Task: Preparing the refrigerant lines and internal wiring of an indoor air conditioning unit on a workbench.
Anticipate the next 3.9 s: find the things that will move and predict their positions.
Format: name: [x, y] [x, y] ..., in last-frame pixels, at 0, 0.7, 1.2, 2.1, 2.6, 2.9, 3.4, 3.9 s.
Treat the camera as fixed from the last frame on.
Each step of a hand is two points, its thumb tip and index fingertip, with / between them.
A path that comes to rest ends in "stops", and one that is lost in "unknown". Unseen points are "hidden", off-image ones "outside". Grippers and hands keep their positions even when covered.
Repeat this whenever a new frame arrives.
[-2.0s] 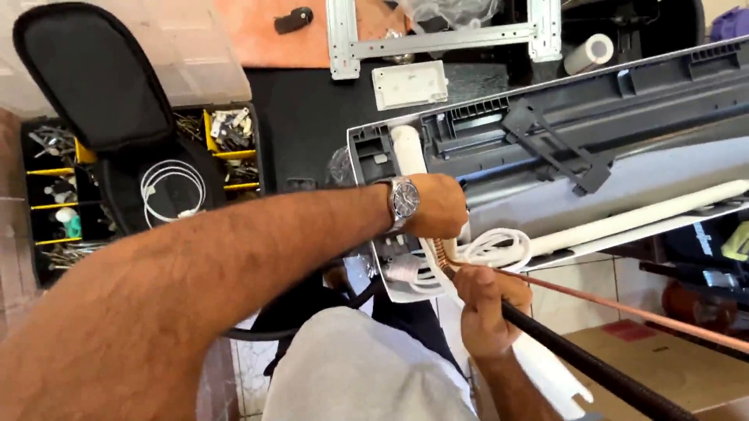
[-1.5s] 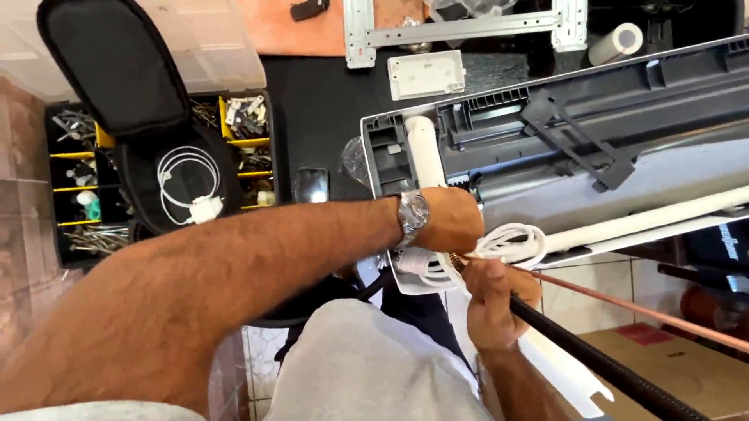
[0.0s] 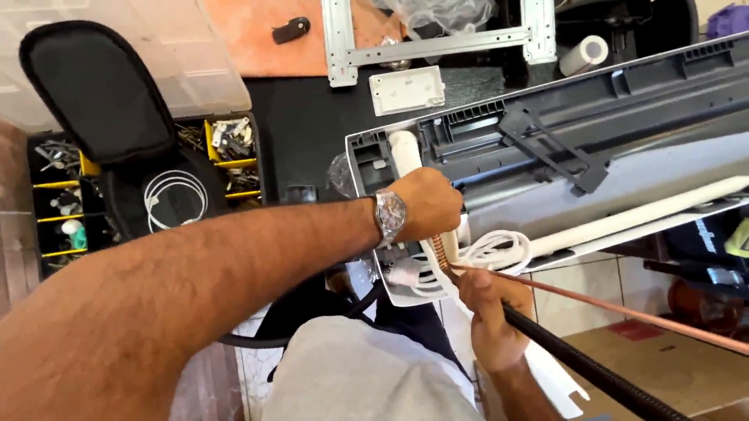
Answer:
thick copper pipe with black bending spring: [562, 350] [563, 354] [553, 355] [569, 360] [564, 370] [549, 362] [523, 336] [525, 328]
thin copper pipe: [614, 309] [614, 309] [614, 309] [614, 309] [614, 309] [614, 309] [613, 309] [630, 311]
left hand: [428, 211]/[422, 218] [441, 240]/[431, 238] [441, 237]/[432, 246] [430, 228]/[418, 229] [432, 219]/[427, 217] [438, 211]/[426, 211] [425, 201]/[423, 207] [427, 197]/[419, 201]
right hand: [484, 274]/[489, 314] [486, 273]/[480, 314] [476, 269]/[462, 313] [487, 284]/[493, 322] [473, 288]/[487, 319] [450, 278]/[443, 273] [432, 272]/[421, 250] [420, 218]/[429, 220]

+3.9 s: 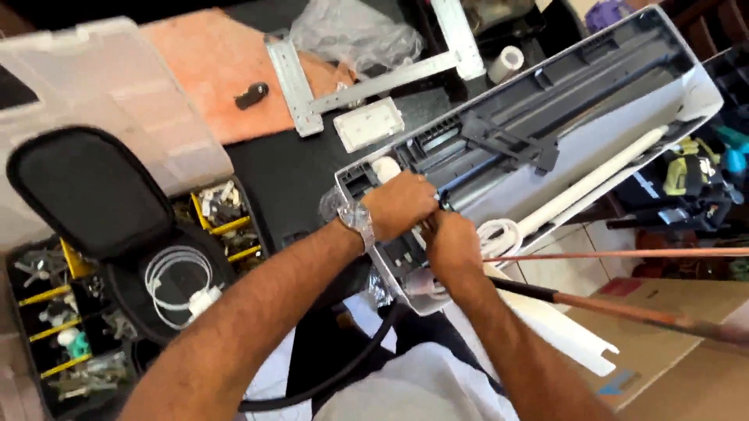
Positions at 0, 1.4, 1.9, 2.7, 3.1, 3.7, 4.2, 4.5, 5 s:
right hand: [425, 228]/[433, 228] [429, 233]/[430, 232] [430, 237]/[436, 236] [431, 240]/[439, 238] [435, 238]/[443, 234] [442, 236]/[439, 238] stops

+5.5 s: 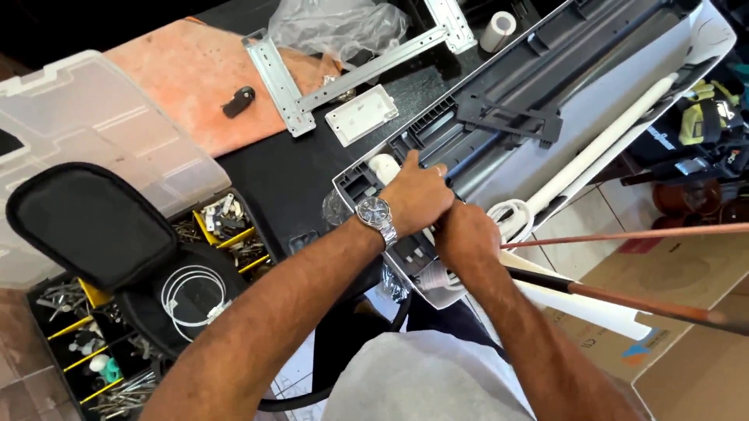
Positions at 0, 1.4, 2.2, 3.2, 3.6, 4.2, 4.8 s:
thick copper pipe with black bending spring: [562, 285] [565, 279] [574, 247] [568, 288] [575, 286] [582, 287] [607, 288]
thin copper pipe: [626, 235] [633, 234] [634, 232] [633, 239] [642, 239] [668, 232] [668, 232]
left hand: [439, 199]/[434, 212] [426, 213]/[424, 219] [428, 201]/[430, 211] [441, 211]/[437, 219] [430, 211]/[428, 216] [436, 220]/[425, 228] [451, 243]/[445, 248]
right hand: [443, 232]/[450, 225] [449, 232]/[453, 234] [442, 217]/[447, 224] [448, 233]/[456, 228] [458, 243]/[461, 240] [511, 313]/[513, 293] [745, 265]/[682, 321]

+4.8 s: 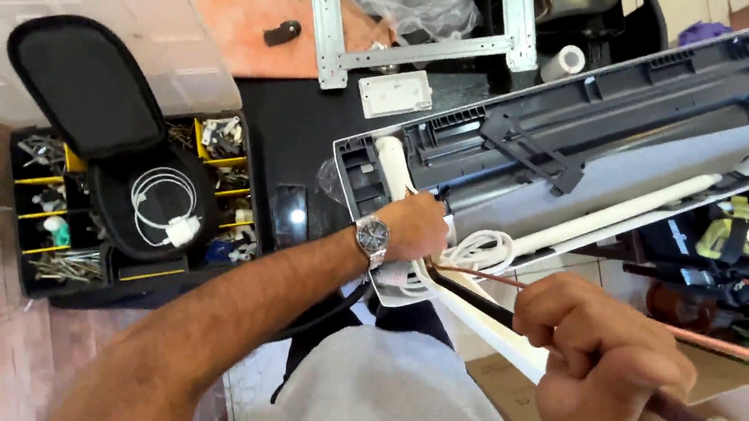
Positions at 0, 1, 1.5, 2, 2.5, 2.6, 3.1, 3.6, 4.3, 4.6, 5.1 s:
thick copper pipe with black bending spring: [544, 333] [524, 320] [513, 308] [515, 302] [556, 331] [565, 336] [546, 317] [567, 331] [577, 323] [579, 317] [572, 309]
left hand: [423, 240]/[415, 243] [443, 261]/[435, 268] [461, 285]/[448, 254] [479, 272]/[460, 257] [469, 265]/[460, 264] [475, 283]/[462, 259] [431, 261]/[428, 249] [427, 230]/[417, 221] [451, 224]/[431, 228] [441, 228]/[437, 233] [445, 246]/[447, 247]
right hand: [670, 331]/[588, 379] [614, 315]/[588, 370] [554, 326]/[611, 352] [561, 318]/[592, 338] [440, 272]/[446, 289] [474, 259]/[459, 294] [519, 280]/[514, 326] [531, 289]/[525, 335] [532, 270]/[523, 311] [533, 267]/[527, 309] [529, 264]/[521, 305]

